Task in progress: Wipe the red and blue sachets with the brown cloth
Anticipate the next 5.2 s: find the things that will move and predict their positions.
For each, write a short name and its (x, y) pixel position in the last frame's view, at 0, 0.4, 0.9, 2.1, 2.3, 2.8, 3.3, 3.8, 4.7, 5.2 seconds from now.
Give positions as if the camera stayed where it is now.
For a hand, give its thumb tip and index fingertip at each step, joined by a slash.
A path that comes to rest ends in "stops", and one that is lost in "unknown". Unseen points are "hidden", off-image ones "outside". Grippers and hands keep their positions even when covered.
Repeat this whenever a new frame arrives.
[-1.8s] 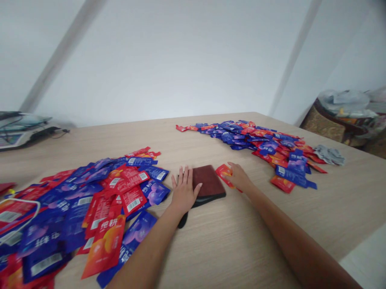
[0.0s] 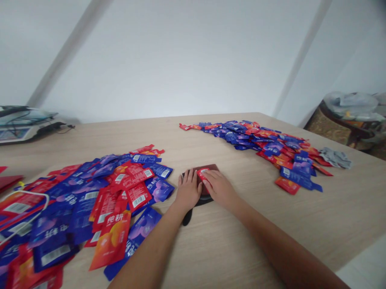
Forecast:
red sachet: (207, 178) (216, 175) (228, 173) (206, 174) (204, 174) (213, 193) (210, 175) (217, 185) (130, 204) (130, 204)
right hand: (206, 182)/(200, 173) (213, 178)/(211, 169) (227, 171)/(223, 164) (210, 177)/(209, 166) (200, 189)/(200, 173) (219, 201)/(212, 195) (207, 188)/(205, 173) (219, 202)/(210, 187) (243, 161)/(247, 152) (262, 155)/(261, 147)

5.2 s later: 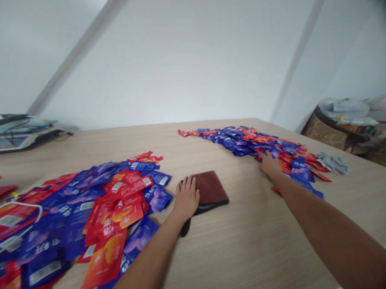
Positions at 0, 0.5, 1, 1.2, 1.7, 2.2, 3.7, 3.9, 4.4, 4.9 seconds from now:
blue sachet: hidden (227, 166) (207, 181) (205, 181) (210, 193) (212, 177) (210, 182) (205, 187) (215, 181) (215, 183)
right hand: (261, 161)/(259, 152) (232, 172)/(226, 164) (213, 175)/(213, 167) (205, 184)/(204, 172) (203, 213)/(206, 191) (220, 177)/(216, 172) (215, 184)/(210, 173) (209, 190)/(205, 183) (211, 191)/(215, 182) (221, 181)/(219, 168)

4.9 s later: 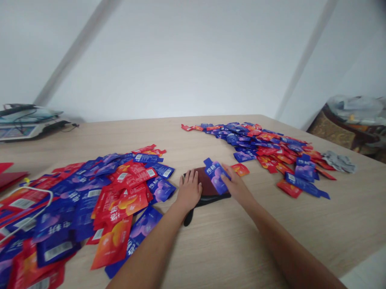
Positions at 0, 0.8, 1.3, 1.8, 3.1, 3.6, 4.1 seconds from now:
blue sachet: (217, 177) (219, 170) (193, 157) (165, 178) stops
red sachet: (239, 170) (239, 170) (239, 170) hidden (233, 173) (213, 177) (229, 170)
brown cloth: (207, 185) (206, 185) (207, 184) (208, 184) (209, 184) (211, 194) (218, 189)
left hand: (200, 183)/(198, 172) (200, 184)/(198, 173) (200, 184)/(198, 173) (198, 182)/(195, 171) (196, 181)/(193, 170) (204, 184)/(206, 174) (210, 189)/(212, 179)
right hand: (224, 175)/(222, 163) (215, 179)/(217, 175) (207, 153)/(205, 144) unknown

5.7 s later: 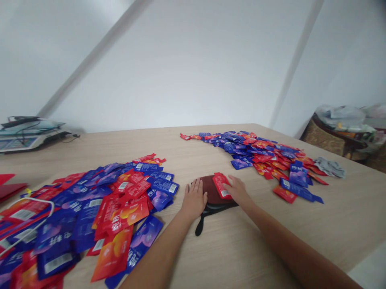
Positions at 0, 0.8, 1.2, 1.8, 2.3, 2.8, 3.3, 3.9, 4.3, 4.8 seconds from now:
red sachet: (222, 185) (226, 192) (170, 178) (156, 193) stops
blue sachet: (241, 164) (241, 164) (241, 164) (233, 170) (211, 188) (217, 184) (232, 175) (215, 183) (232, 178) (219, 185)
right hand: (225, 182)/(224, 174) (232, 197)/(223, 193) (205, 159)/(204, 152) (228, 177)/(226, 177) (218, 186)/(214, 181) (217, 189)/(213, 180) (235, 180)/(233, 167) (216, 191)/(211, 182) (235, 182)/(231, 173) (212, 188)/(213, 174)

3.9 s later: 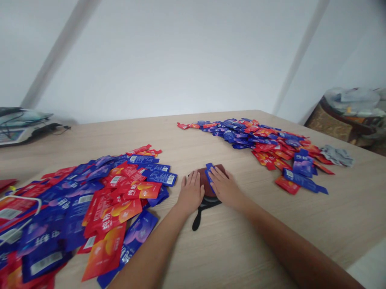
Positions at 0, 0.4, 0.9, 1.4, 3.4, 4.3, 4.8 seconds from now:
blue sachet: (212, 177) (231, 171) (216, 179) (222, 192) (156, 214) stops
red sachet: hidden hidden (262, 160) (262, 160) (251, 157) (211, 170) (216, 166)
right hand: (213, 184)/(208, 174) (234, 174)/(229, 164) (208, 181)/(210, 166) (221, 207)/(214, 188) (251, 165)/(250, 162) (207, 179)/(204, 168) (211, 187)/(213, 173)

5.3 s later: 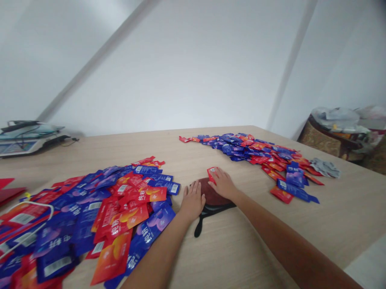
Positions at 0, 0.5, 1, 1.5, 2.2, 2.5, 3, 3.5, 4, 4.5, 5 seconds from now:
red sachet: (214, 175) (214, 194) (226, 198) (210, 186) (223, 193) (212, 184) (228, 180) (211, 189) (221, 180) (193, 167) (169, 185)
right hand: (211, 180)/(212, 171) (210, 212)/(209, 189) (230, 189)/(225, 193) (204, 192)/(207, 178) (225, 188)/(215, 175) (209, 190)/(207, 179) (225, 187)/(223, 177) (213, 188)/(208, 176) (221, 185)/(219, 178) (223, 162)/(222, 156) (249, 159)/(248, 158)

